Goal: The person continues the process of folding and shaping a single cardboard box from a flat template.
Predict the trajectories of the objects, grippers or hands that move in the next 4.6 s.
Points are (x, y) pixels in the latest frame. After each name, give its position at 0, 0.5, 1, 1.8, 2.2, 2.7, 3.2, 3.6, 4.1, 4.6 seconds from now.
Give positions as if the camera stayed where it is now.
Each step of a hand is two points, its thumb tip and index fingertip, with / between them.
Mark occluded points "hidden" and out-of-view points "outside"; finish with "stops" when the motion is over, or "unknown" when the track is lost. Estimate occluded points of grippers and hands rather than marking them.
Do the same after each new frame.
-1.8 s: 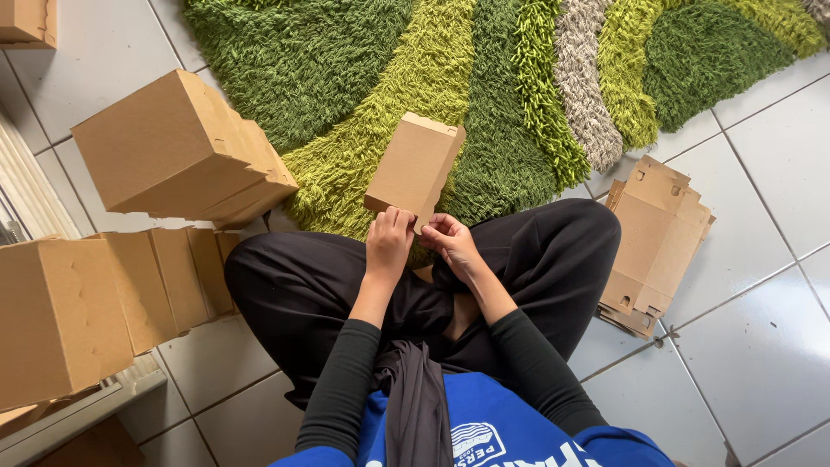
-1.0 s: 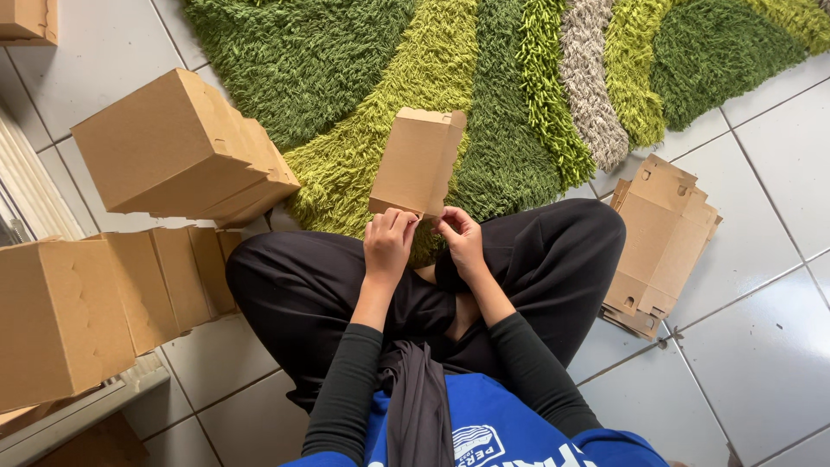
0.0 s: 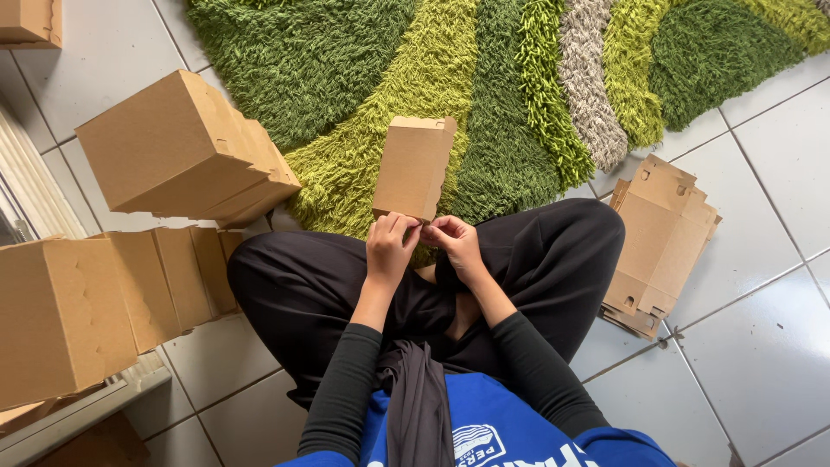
left hand: (420, 227)/(414, 228) (420, 228)/(416, 228) (415, 227)/(415, 231) (416, 226)/(414, 229) (415, 225)/(416, 233) (422, 226)/(421, 227) (421, 229)/(430, 218) (415, 226)/(422, 209) (387, 215)/(384, 213) (384, 215)/(383, 216)
right hand: (425, 228)/(428, 226) (427, 225)/(428, 223) (425, 227)/(427, 224) (424, 226)/(425, 224) (423, 228)/(425, 225) (430, 224)/(433, 223) (436, 217)/(438, 209) (434, 201)/(430, 199) (397, 209)/(396, 206) (394, 207)/(392, 206)

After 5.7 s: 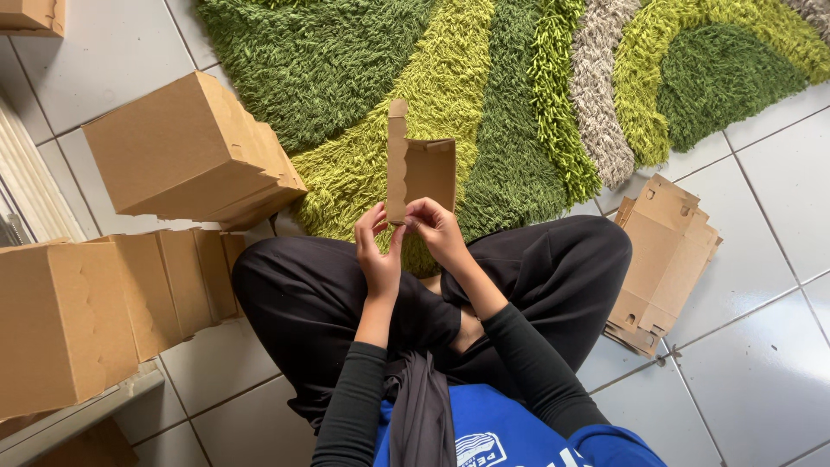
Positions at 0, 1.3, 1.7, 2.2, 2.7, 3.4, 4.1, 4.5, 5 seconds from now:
small folded cardboard box: (420, 171) (416, 169) (421, 174) (428, 182) (426, 180) (418, 176) (416, 176) (406, 189) (403, 189)
left hand: (400, 225)/(380, 208) (417, 230)/(409, 206) (425, 235)/(420, 209) (435, 243)/(435, 219) (387, 233)/(380, 222) (406, 219)/(389, 220) (363, 217)/(354, 214) (430, 235)/(426, 232) (422, 234)/(421, 237)
right hand: (405, 217)/(405, 213) (424, 223)/(423, 224) (426, 231)/(429, 228) (453, 223)/(459, 222) (465, 219)/(464, 218) (453, 120)/(456, 115) (455, 194)/(458, 198) (432, 232)/(434, 236) (434, 235)/(431, 228)

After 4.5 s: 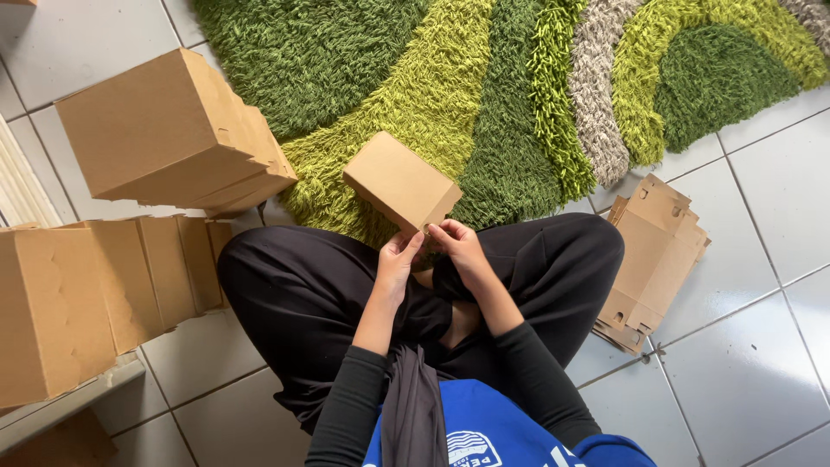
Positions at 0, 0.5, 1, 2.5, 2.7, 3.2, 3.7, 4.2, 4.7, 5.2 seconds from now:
left hand: (425, 231)/(421, 228) (418, 231)/(416, 233) (413, 234)/(407, 232) (421, 232)/(417, 229) (423, 232)/(418, 231) (421, 230)/(410, 226) (410, 228)/(410, 224) (409, 230)/(413, 228) (388, 237)/(382, 223) (394, 249)/(394, 220)
right hand: (427, 228)/(429, 232) (429, 231)/(427, 225) (435, 227)/(431, 222) (431, 233)/(430, 232) (430, 233)/(428, 232) (422, 238)/(420, 233) (418, 239)/(415, 235) (414, 236)/(405, 211) (406, 230)/(401, 209) (401, 232)/(393, 213)

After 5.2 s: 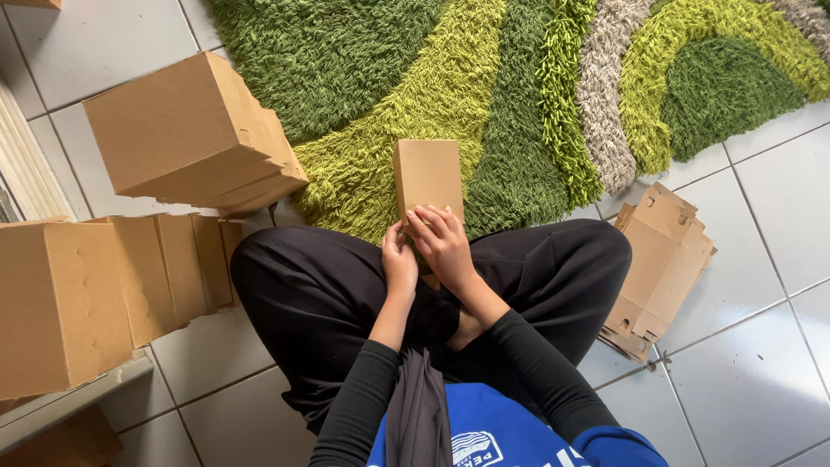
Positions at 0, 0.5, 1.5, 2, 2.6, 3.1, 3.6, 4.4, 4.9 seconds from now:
small folded cardboard box: (428, 188) (425, 189) (456, 170) (460, 168) (433, 187) (438, 184) (438, 186) (446, 187) (365, 7)
left hand: (404, 251)/(404, 222) (405, 242)/(398, 222) (454, 211)/(453, 207) (460, 210)/(436, 179) (402, 229)/(396, 209) (423, 226)/(421, 210) (426, 218)/(428, 215) (419, 215)/(415, 205) (405, 223)/(416, 216)
right hand: (412, 233)/(405, 214) (406, 235)/(398, 219) (466, 217)/(482, 196) (466, 216)/(487, 194) (431, 243)/(421, 220) (422, 226)/(411, 207) (403, 158)/(399, 130) (453, 193)/(465, 173) (381, 33)/outside

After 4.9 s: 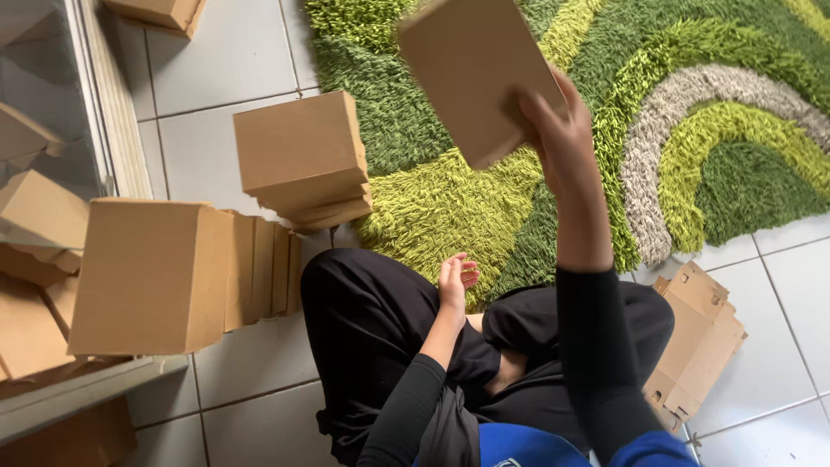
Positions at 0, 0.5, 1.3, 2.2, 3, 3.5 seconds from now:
small folded cardboard box: (480, 75) (304, 107) (304, 116) stops
flat cardboard box template: (690, 341) (690, 341) (690, 341) (715, 357) (712, 348) (751, 345)
left hand: (455, 260)/(465, 256) (462, 261)/(473, 259) (461, 260)/(475, 259) (489, 267)/(497, 267) stops
right hand: (521, 96)/(535, 70) (319, 51)/(338, 54) (453, 55)/(440, 60) (693, 398)/(722, 415) (682, 377)/(677, 366) (734, 383)/(741, 397)

